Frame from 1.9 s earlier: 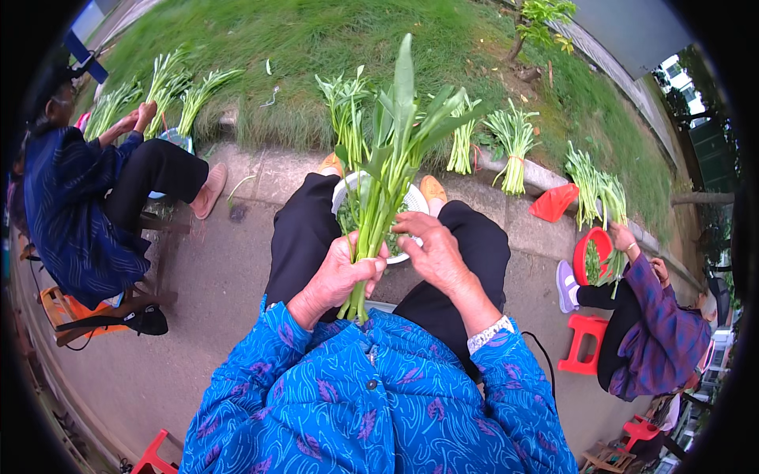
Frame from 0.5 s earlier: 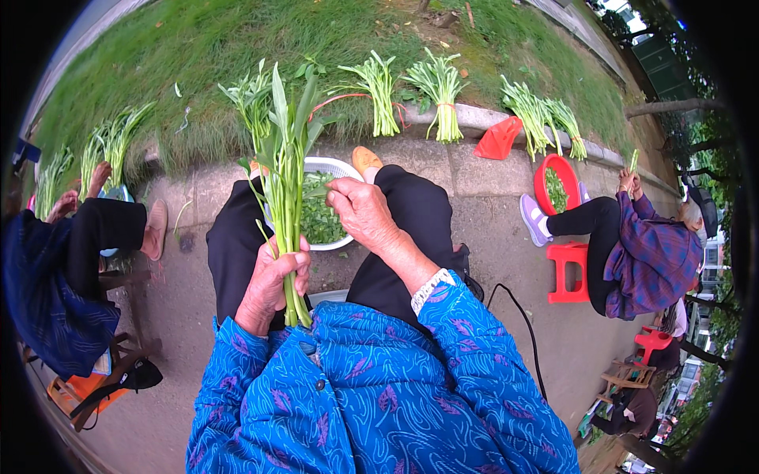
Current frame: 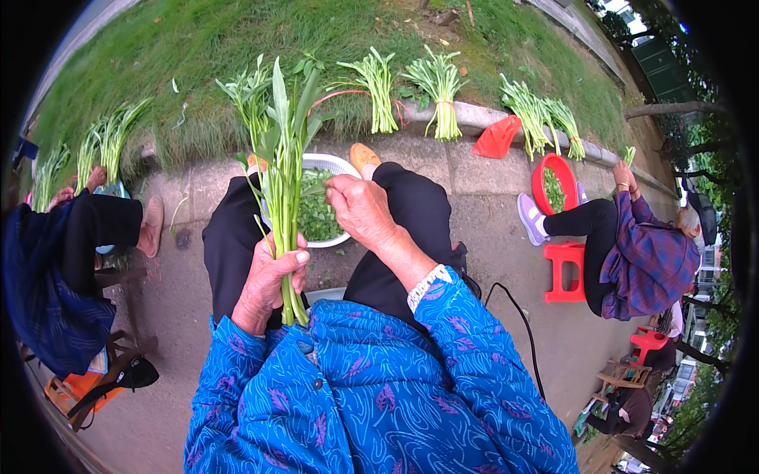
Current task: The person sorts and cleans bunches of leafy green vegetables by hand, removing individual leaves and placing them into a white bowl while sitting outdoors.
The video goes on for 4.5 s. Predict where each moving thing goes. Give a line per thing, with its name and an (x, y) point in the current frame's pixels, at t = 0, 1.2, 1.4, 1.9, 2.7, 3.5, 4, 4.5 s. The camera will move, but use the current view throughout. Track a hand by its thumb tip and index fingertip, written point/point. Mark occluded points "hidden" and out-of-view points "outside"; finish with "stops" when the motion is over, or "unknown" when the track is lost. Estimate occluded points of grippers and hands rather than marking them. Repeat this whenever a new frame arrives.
loose bunch of leafy green stalks: (283, 193) (284, 199) (273, 204) (270, 204) (271, 205) (240, 208) (249, 207) (243, 203)
left hand: (305, 255)/(303, 243) (304, 251)/(306, 245) (291, 252)/(296, 246) (287, 253)/(294, 248) (288, 255)/(294, 247) (250, 249)/(263, 247) (262, 252)/(282, 241) (266, 238)/(279, 228)
right hand: (332, 191)/(329, 186) (352, 165)/(350, 169) (352, 167)/(351, 177) (342, 179)/(337, 174) (321, 156)/(320, 156) (325, 178)/(323, 167) (272, 202)/(276, 203) (287, 202)/(285, 195)

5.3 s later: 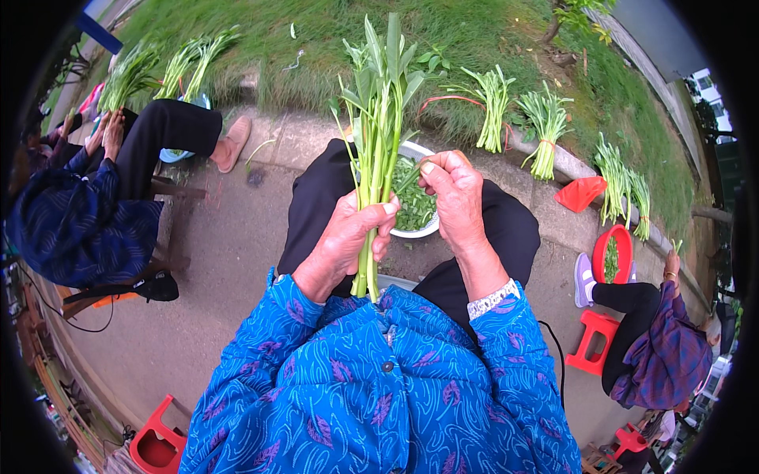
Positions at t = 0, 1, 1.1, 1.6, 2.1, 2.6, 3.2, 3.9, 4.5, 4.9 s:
loose bunch of leafy green stalks: (376, 164) (381, 184) (380, 180) (384, 185) (385, 185) (393, 187) (389, 186) (387, 188) (371, 185) (364, 181)
left hand: (393, 206)/(394, 205) (397, 220)/(396, 211) (395, 221)/(393, 212) (397, 225)/(394, 219) (398, 226)/(394, 219) (402, 228)/(395, 218) (400, 228)/(393, 219) (399, 228)/(393, 220) (387, 221)/(380, 217) (381, 216)/(374, 213)
right hand: (428, 164)/(425, 170) (398, 164)/(390, 137) (397, 164)/(394, 144) (406, 166)/(406, 157) (410, 163)/(409, 152) (422, 166)/(413, 150) (418, 172)/(411, 161) (415, 172)/(411, 161) (433, 178)/(429, 165) (421, 194)/(422, 183)

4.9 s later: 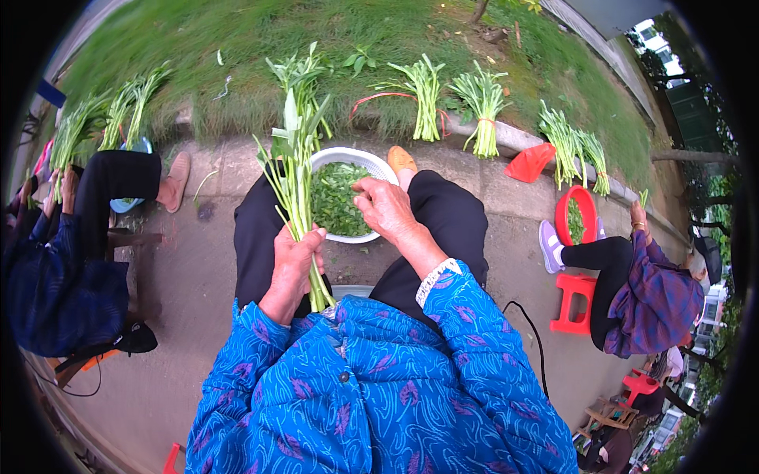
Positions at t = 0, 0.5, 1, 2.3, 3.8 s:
loose bunch of leafy green stalks: (299, 199) (304, 170) (308, 126) (292, 138) (327, 125)
bundle of greens tied with red string: (485, 113) (485, 113) (485, 113) (378, 57) (356, 75)
left hand: (321, 230)/(314, 229) (322, 212)/(317, 210) (326, 160)/(320, 162) (320, 159)/(315, 162) (348, 160)/(341, 158)
right hand: (359, 200)/(358, 189) (472, 157)/(496, 151) (477, 139)/(505, 140) (378, 82)/(379, 80) (362, 95)/(361, 85)

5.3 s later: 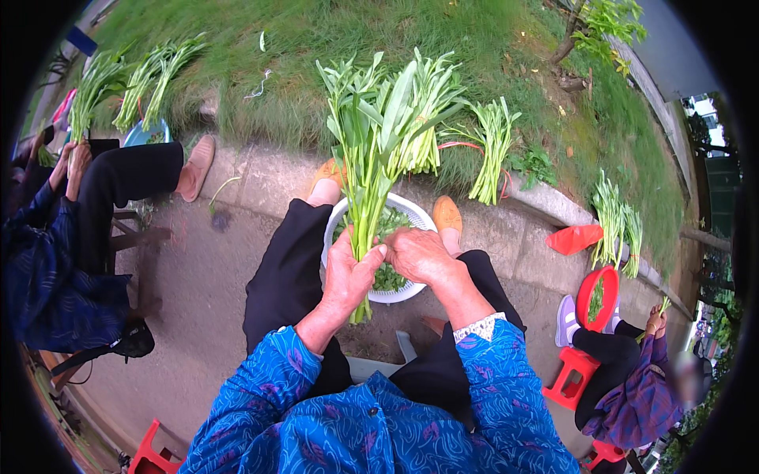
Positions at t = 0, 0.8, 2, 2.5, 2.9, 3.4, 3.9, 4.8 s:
loose bunch of leafy green stalks: (370, 193) (410, 213) (362, 202) (371, 203) (382, 208) (389, 211) (399, 215) (379, 203)
left hand: (384, 249)/(377, 240) (389, 270)/(380, 260) (372, 253)/(367, 244) (380, 254)/(375, 240) (386, 262)/(381, 247) (388, 267)/(384, 250) (391, 272)/(388, 254) (382, 252)/(376, 236)
right hand: (389, 249)/(396, 246) (514, 154)/(518, 121) (391, 257)/(394, 252) (445, 193)/(445, 188) (492, 161)/(495, 143) (492, 157)/(498, 128) (493, 156)/(489, 140) (407, 243)/(423, 245)

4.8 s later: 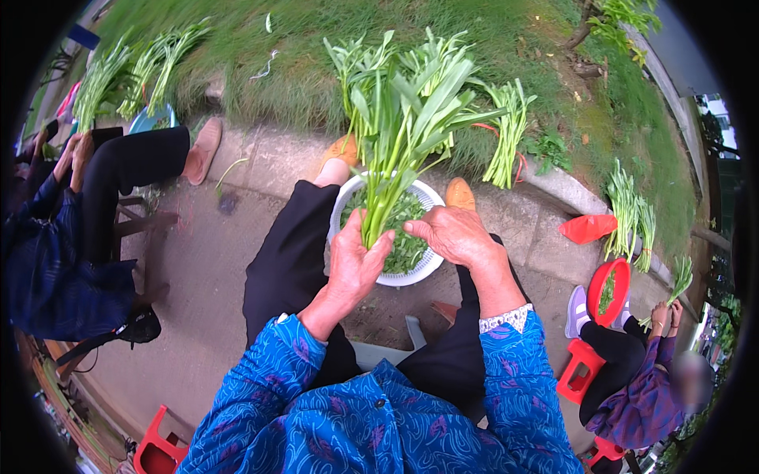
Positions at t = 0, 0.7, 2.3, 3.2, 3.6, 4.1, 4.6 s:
loose bunch of leafy green stalks: (388, 184) (307, 176) (382, 173) (416, 203) stops
left hand: (390, 235)/(384, 218) (340, 178)/(337, 174) (389, 217)/(379, 202) (402, 238)/(388, 230) (402, 239)/(389, 228) (398, 241)/(389, 229) (395, 241)/(384, 230)
right hand: (417, 225)/(433, 228) (361, 230)/(356, 238) (461, 157)/(463, 142) (449, 169)/(438, 153) (469, 159)/(470, 148) (462, 160)/(464, 150) (480, 162)/(478, 160)

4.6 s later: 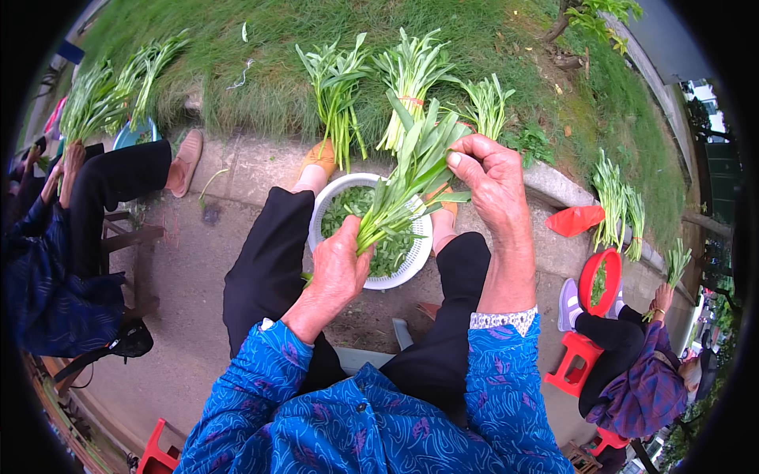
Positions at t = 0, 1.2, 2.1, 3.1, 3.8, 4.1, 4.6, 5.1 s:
loose bunch of leafy green stalks: (390, 206) (379, 194) (423, 266) (396, 224) (387, 226) (352, 199) (297, 201) (298, 199)
left hand: (371, 244)/(360, 233) (361, 235)/(353, 228) (382, 287)/(386, 261) (390, 285)/(383, 273) (387, 282)/(380, 274) (368, 250)/(366, 247) (307, 186)/(315, 194) (316, 193)/(314, 198)
right hand: (451, 159)/(449, 157) (479, 158)/(476, 174) (525, 141)/(500, 109) (492, 156)/(483, 156) (499, 138)/(492, 127) (475, 153)/(470, 145) (373, 215)/(362, 218) (330, 272)/(339, 271)

